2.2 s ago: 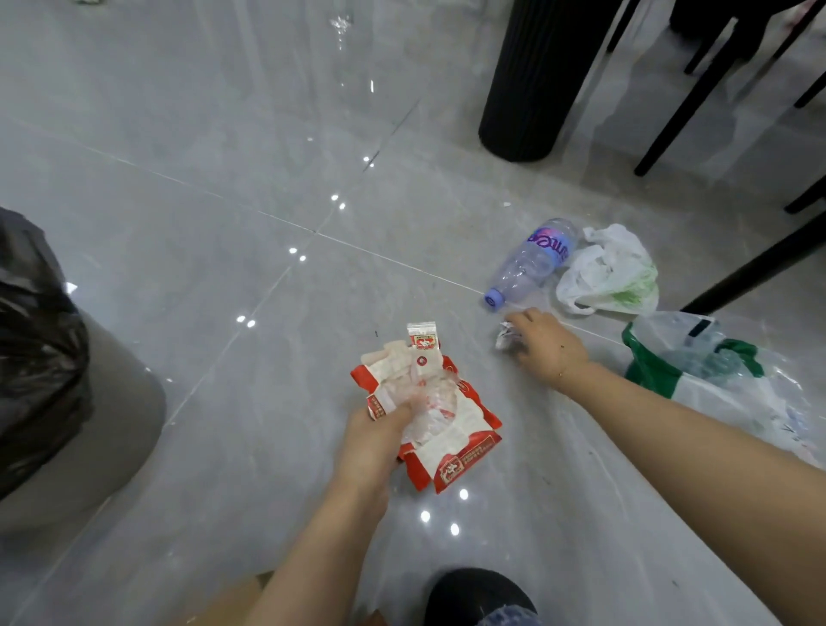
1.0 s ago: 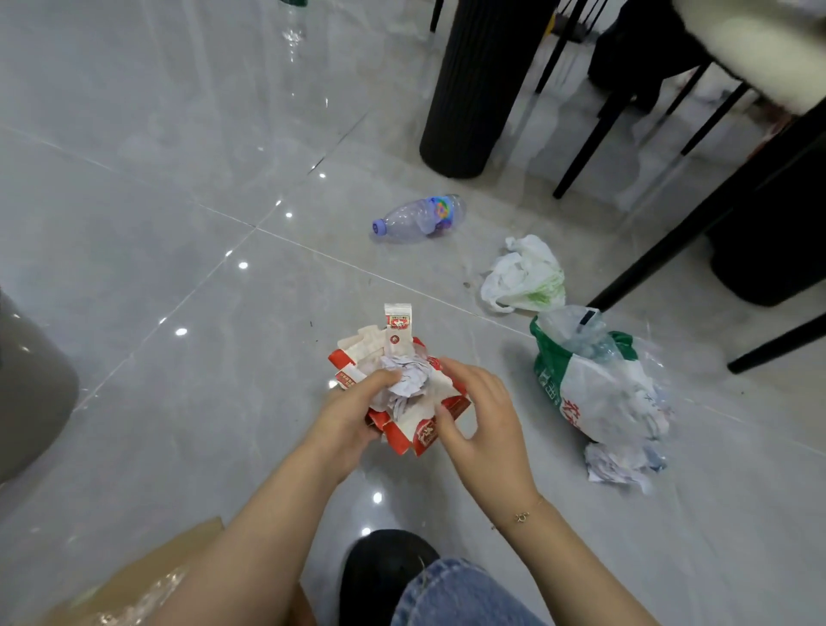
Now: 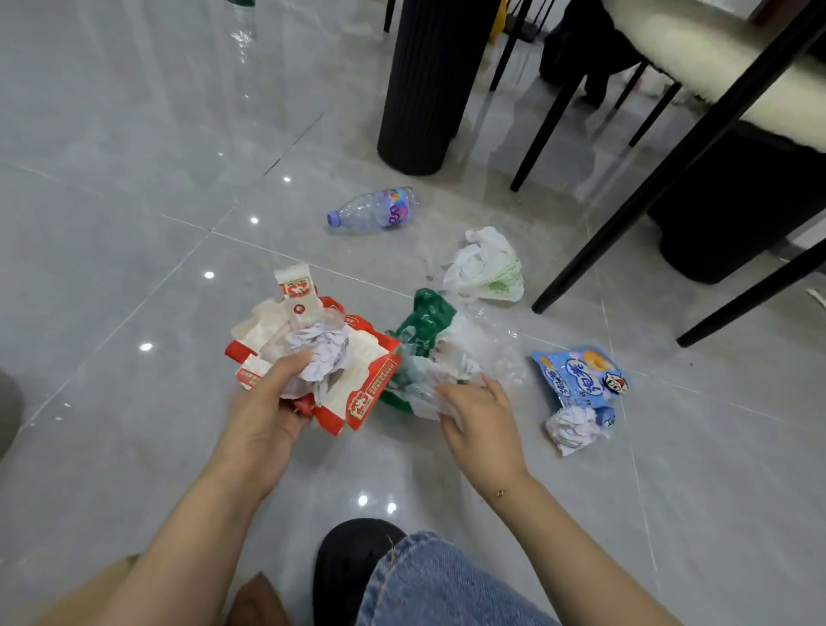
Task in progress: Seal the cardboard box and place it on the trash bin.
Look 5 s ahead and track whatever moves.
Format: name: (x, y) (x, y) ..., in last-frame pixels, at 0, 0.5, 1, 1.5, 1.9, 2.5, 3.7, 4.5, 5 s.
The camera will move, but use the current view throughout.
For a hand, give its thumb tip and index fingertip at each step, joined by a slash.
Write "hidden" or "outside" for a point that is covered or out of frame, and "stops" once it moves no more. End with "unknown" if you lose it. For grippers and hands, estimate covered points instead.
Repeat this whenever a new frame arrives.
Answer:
flattened red and white carton: (314, 354) (268, 340) (262, 328) outside hidden hidden outside outside outside
crumpled white paper ball: (320, 348) (272, 336) (270, 321) outside outside hidden outside outside outside
green and clear plastic wrapper: (445, 355) (393, 346) (381, 358) (145, 269) hidden outside outside outside outside
left hand: (310, 351)/(307, 327) (260, 336)/(260, 318) (261, 320)/(258, 298) outside unknown
right hand: (449, 419)/(432, 388) (419, 379)/(420, 351) (397, 381)/(401, 368) (215, 308)/(203, 290) outside outside outside outside (53, 124)/(75, 98)

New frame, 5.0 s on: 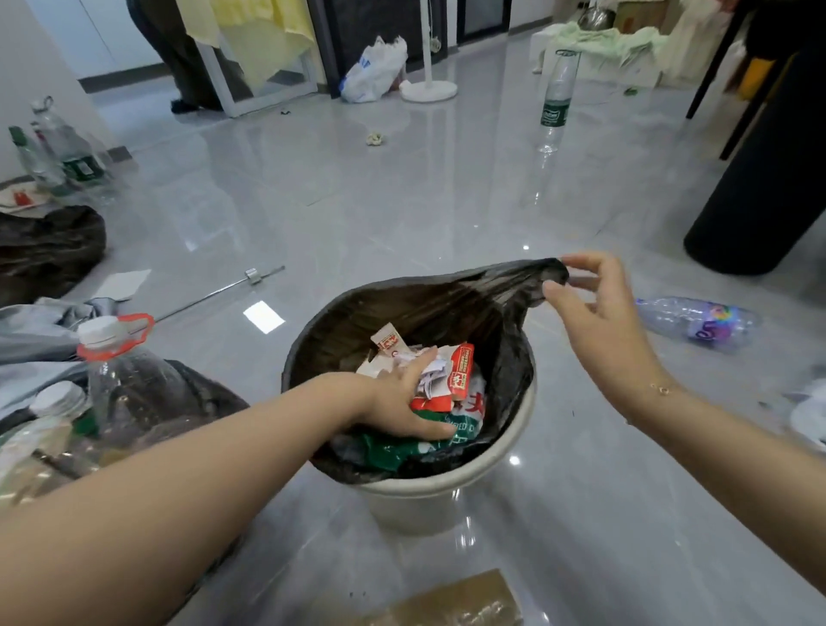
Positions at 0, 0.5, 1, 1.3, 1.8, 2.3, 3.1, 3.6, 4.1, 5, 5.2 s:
flattened red and white carton: (426, 372) (424, 368) (417, 369) (415, 359) (420, 342) (425, 355) (422, 313) (413, 324) (376, 304) stops
crumpled white paper ball: (435, 374) (437, 375) (437, 372) (440, 365) (420, 334) (406, 336) (418, 308) (416, 317) stops
green and clear plastic wrapper: (419, 436) (421, 428) (440, 425) (436, 426) (426, 396) stops
black bin liner: (416, 368) (421, 368) (448, 381) (449, 389) (443, 385) (442, 380) (426, 379) (416, 380) (469, 408) stops
left hand: (456, 434)/(434, 346) (455, 436)/(436, 344) (455, 446)/(424, 349) (470, 434)/(446, 337) (428, 314)/(426, 326) (429, 365)/(418, 322) (442, 366)/(429, 294) (443, 374)/(440, 321) (709, 499)/(717, 447) (658, 416)/(675, 400) (680, 413)/(688, 398)
right hand: (551, 280)/(559, 259) (485, 451)/(476, 436) (533, 443)/(551, 460) (553, 467)/(572, 485) (462, 325)/(459, 281) (482, 277)/(484, 299) (506, 360)/(518, 309) (530, 366)/(537, 329) (766, 452)/(760, 401) (717, 401)/(713, 371) (698, 367)/(710, 322)

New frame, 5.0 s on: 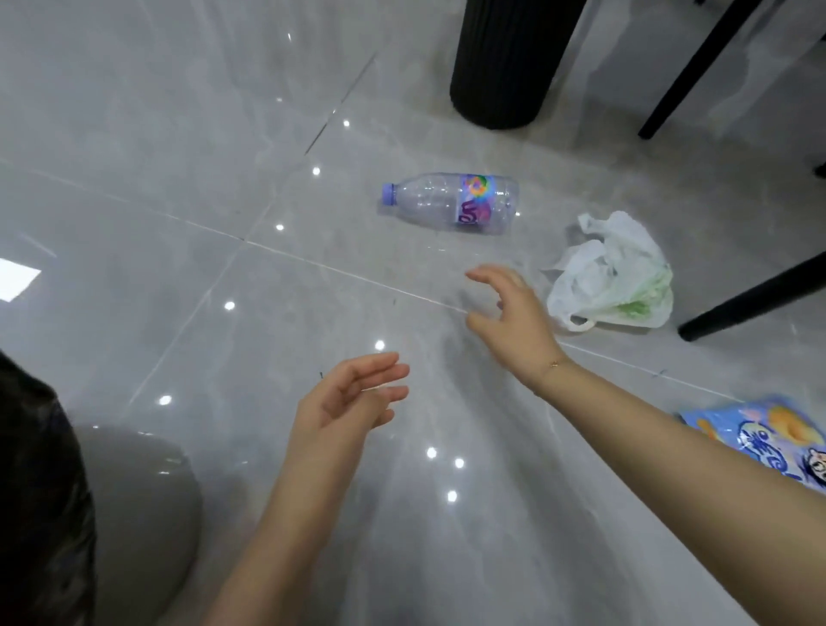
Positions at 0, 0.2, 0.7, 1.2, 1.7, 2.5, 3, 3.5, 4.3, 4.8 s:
clear bottle with purple cap: (453, 203) (453, 203) (450, 239) (418, 365) (412, 393) (479, 459) hidden hidden outside outside
white plastic bag with green print: (612, 275) (612, 275) (612, 275) (612, 275) (610, 277) (555, 472) outside outside outside outside
black bin liner: (39, 497) (39, 497) (39, 497) (39, 497) (39, 497) (39, 497) (39, 497) (39, 497) outside outside
left hand: (384, 390)/(400, 360) (405, 383)/(417, 351) (397, 392)/(414, 364) (420, 362)/(416, 347) (421, 377)/(414, 356) (538, 475)/(483, 386) unknown
right hand: (473, 316)/(468, 275) (460, 268)/(466, 206) (468, 262)/(470, 213) (415, 387)/(430, 330) (588, 314)/(601, 258) (534, 471)/(519, 452) outside unknown

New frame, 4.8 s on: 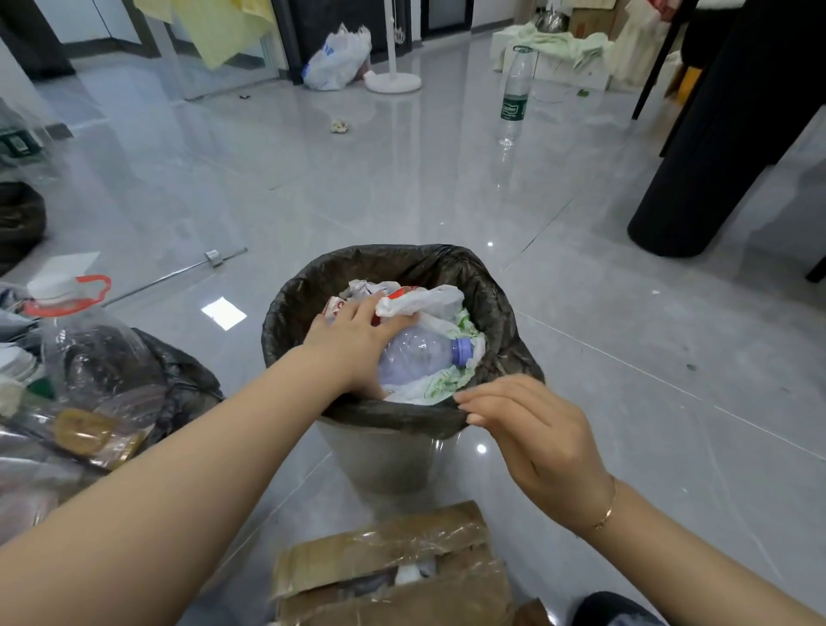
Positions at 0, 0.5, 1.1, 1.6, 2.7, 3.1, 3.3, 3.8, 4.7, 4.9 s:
clear bottle with purple cap: (407, 354) (399, 335) (141, 293) outside (61, 442) (31, 454) (16, 459) stops
black bin liner: (394, 338) (392, 335) (435, 318) stops
left hand: (395, 387)/(415, 304) (405, 373)/(411, 303) (146, 278)/(74, 243) outside outside outside outside (276, 436)/(293, 401) (773, 498)/(792, 483) (770, 513)/(788, 500)
right hand: (476, 398)/(469, 401) (479, 384)/(471, 384) (245, 361)/(209, 309) (76, 476)/(28, 451) (139, 479)/(113, 408) (146, 484)/(107, 416) (149, 490)/(116, 431) (368, 470)/(333, 455) outside outside

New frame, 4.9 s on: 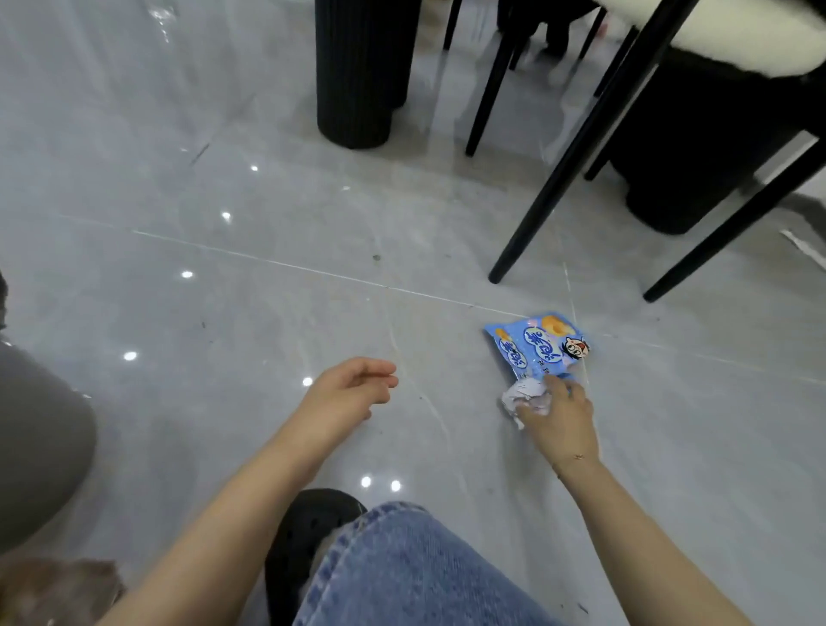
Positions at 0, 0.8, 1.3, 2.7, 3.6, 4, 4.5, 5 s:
crumpled white paper ball: (525, 399) (410, 439) (377, 398) (89, 412) hidden outside outside outside
blue snack bag: (538, 348) (538, 348) (531, 363) (43, 447) hidden hidden hidden hidden
left hand: (384, 387)/(397, 368) (383, 437)/(386, 400) (368, 403)/(357, 375) (89, 401)/(102, 350) unknown
right hand: (520, 409)/(542, 378) (437, 439)/(435, 421) (474, 376)/(470, 358) (240, 305)/(213, 313) outside outside outside outside

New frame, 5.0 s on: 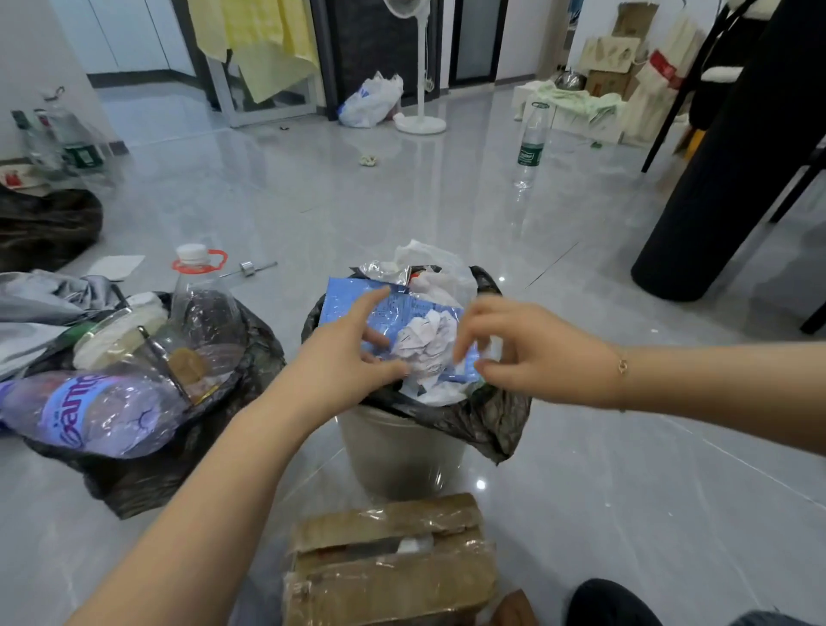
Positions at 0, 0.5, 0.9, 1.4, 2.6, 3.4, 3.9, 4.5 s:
crumpled white paper ball: (426, 343) (415, 374) (418, 389) (429, 394) hidden (439, 398) stops
blue snack bag: (387, 320) (376, 326) (373, 345) (377, 343) hidden (320, 381) stops
taped brown cardboard box: (390, 564) (390, 564) (390, 564) (409, 572) (408, 348) (415, 318) (420, 320) (410, 338)
black bin liner: (419, 361) (409, 372) (402, 383) (411, 417) stops
left hand: (412, 360)/(399, 287) (355, 405)/(365, 404) (350, 465)/(355, 446) outside/(401, 496) (373, 341)/(383, 284) (386, 241)/(369, 241) (388, 253)/(382, 230) (445, 349)/(433, 268)
right hand: (477, 362)/(450, 357) (416, 374)/(386, 351) (413, 392)/(393, 365) (444, 401)/(442, 356) (481, 227)/(440, 277) (463, 242)/(448, 276) (473, 255)/(445, 290) (465, 259)/(448, 301)

